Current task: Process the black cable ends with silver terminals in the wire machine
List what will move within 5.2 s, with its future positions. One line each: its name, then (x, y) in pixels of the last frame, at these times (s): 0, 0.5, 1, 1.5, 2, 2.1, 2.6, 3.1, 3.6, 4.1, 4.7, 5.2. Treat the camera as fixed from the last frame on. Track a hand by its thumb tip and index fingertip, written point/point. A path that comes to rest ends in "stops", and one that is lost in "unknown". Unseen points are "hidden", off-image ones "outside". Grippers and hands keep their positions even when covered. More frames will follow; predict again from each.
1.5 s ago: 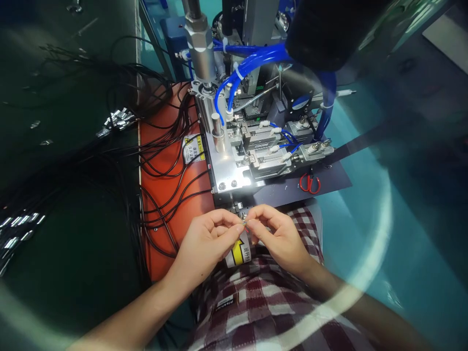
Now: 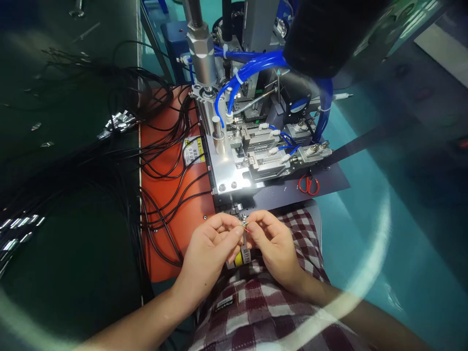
black cable with stripped wire ends: (244, 225) (245, 226) (244, 227) (244, 226) (245, 227) (245, 227) (244, 226) (244, 214) (242, 209) stops
left hand: (246, 226)/(243, 232) (245, 225)/(242, 234) (245, 226)/(241, 233) (246, 226)/(242, 236) (245, 228)/(241, 237) (244, 227)/(241, 237) (245, 227)/(241, 238) (236, 222)/(240, 219) (226, 222)/(240, 210) (226, 219)/(240, 208) stops
right hand: (246, 223)/(246, 227) (247, 225)/(249, 232) (248, 228)/(249, 236) (245, 225)/(248, 232) (247, 224)/(251, 235) (246, 224)/(250, 234) (245, 224)/(248, 230) (251, 207)/(256, 217) (245, 201)/(249, 211) stops

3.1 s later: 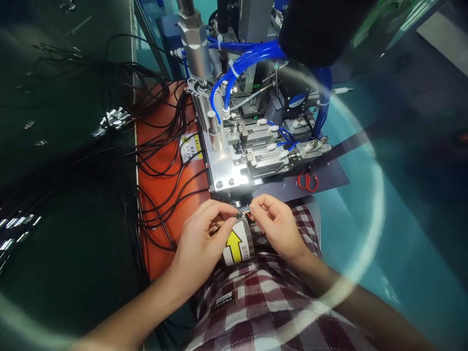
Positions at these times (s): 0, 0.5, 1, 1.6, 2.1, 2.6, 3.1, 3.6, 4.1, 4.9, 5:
black cable with stripped wire ends: (242, 212) (240, 206) (240, 204) (239, 204) stops
left hand: (234, 219)/(238, 216) (224, 220)/(239, 208) (225, 217)/(238, 205) (226, 217)/(237, 205) (227, 218)/(237, 205) (226, 218)/(237, 205) (225, 216)/(234, 209) (224, 216)/(235, 207) (227, 216)/(237, 206) (223, 215)/(235, 206) (223, 214)/(235, 207)
right hand: (249, 204)/(254, 214) (243, 198)/(248, 208) (242, 197)/(246, 207) (242, 198)/(245, 208) (241, 198)/(245, 208) (241, 198)/(245, 208) (245, 201)/(245, 208) (242, 200)/(245, 209) (242, 196)/(246, 210) (240, 196)/(241, 203) (240, 198)/(241, 203)

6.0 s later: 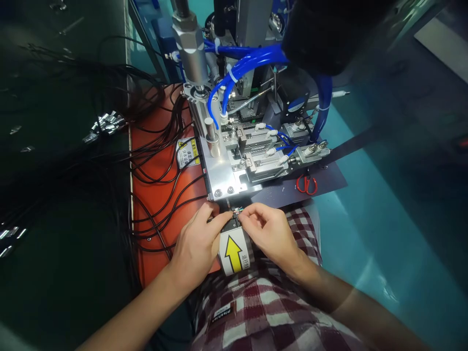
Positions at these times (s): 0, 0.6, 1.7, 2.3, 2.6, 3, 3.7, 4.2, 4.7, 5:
black cable with stripped wire ends: (235, 213) (238, 211) (239, 209) (237, 210) (237, 210) (236, 211) (237, 211) (237, 210) (220, 217) (220, 217)
left hand: (219, 223)/(233, 214) (224, 230)/(233, 215) (225, 224)/(236, 210) (221, 223)/(236, 214) (221, 224)/(235, 214) (220, 225)/(236, 214) (221, 225)/(237, 214) (226, 225)/(239, 211) (199, 252)/(204, 224) (194, 256)/(202, 226)
right hand: (241, 216)/(242, 223) (245, 205)/(245, 214) (240, 204)/(243, 211) (246, 199)/(242, 210) (246, 199)/(243, 210) (239, 203)/(243, 213) (240, 202)/(244, 214) (239, 202)/(242, 211) (239, 204)/(242, 213) (245, 201)/(245, 211)

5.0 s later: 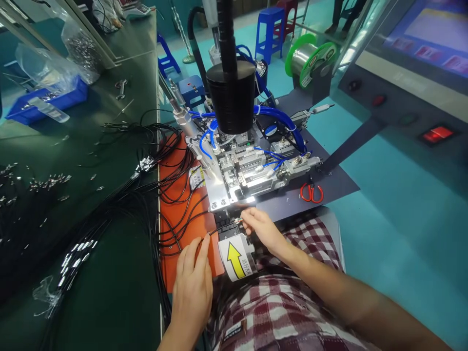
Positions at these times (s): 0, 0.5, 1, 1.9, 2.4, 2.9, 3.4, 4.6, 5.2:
black cable with stripped wire ends: hidden hidden hidden (209, 240) (230, 260) (237, 236) (239, 237) (242, 246) (237, 238)
left hand: (205, 260)/(210, 235) (204, 262)/(209, 235) (202, 254)/(208, 231) (184, 246)/(192, 244) (225, 268)/(229, 242) (239, 242)/(244, 230) (238, 235)/(240, 237) (245, 243)/(242, 250) (238, 235)/(237, 244)
right hand: (241, 212)/(245, 221) (286, 218)/(282, 229) (292, 222)/(287, 232) (260, 252)/(251, 235) (237, 258)/(238, 253) (245, 236)/(246, 242) (241, 242)/(243, 247) (245, 239)/(247, 247) (238, 243)/(243, 246)

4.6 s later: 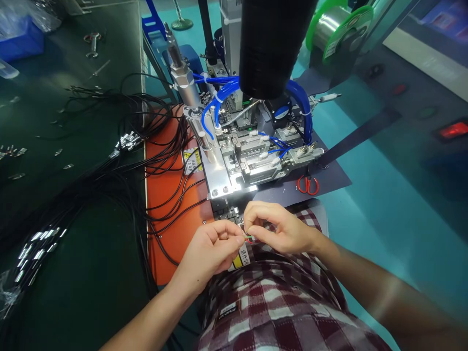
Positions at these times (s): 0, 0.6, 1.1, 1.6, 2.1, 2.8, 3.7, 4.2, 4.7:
black cable with stripped wire ends: (245, 238) (238, 229) (237, 228) (236, 229) (237, 231) (238, 231) (244, 236) (245, 239) (248, 246)
left hand: (249, 235)/(244, 241) (239, 226)/(237, 235) (236, 226)/(235, 233) (235, 226)/(234, 233) (238, 228)/(236, 234) (237, 228)/(237, 237) (246, 237)/(242, 243) (247, 238)/(244, 247) (251, 244)/(248, 253)
right hand: (248, 231)/(250, 239) (240, 234)/(244, 237) (242, 228)/(245, 230) (242, 231)/(243, 236) (239, 235)/(241, 242) (242, 235)/(244, 241) (248, 234)/(253, 238) (251, 241)/(253, 245) (253, 247)/(255, 250)

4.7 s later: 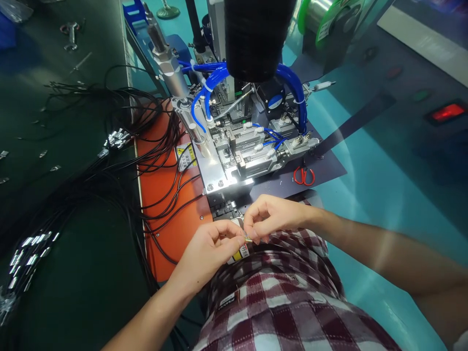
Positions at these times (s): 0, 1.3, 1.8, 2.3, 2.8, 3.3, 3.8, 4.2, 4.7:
black cable with stripped wire ends: (246, 239) (235, 223) (235, 221) (231, 220) (233, 221) (233, 221) (235, 221) (234, 216) (232, 204)
left hand: (248, 237)/(246, 246) (235, 221)/(233, 230) (234, 220)/(232, 229) (232, 217)/(230, 226) (233, 220)/(230, 229) (234, 220)/(233, 230) (236, 224)/(237, 227) (235, 221)/(229, 216) (220, 216)/(232, 207)
right hand: (251, 239)/(252, 242) (240, 222)/(244, 227) (238, 222)/(241, 224) (234, 218)/(237, 222) (236, 218)/(239, 224) (234, 219)/(237, 223) (235, 216)/(242, 224) (238, 209)/(245, 216) (234, 199)/(242, 206)

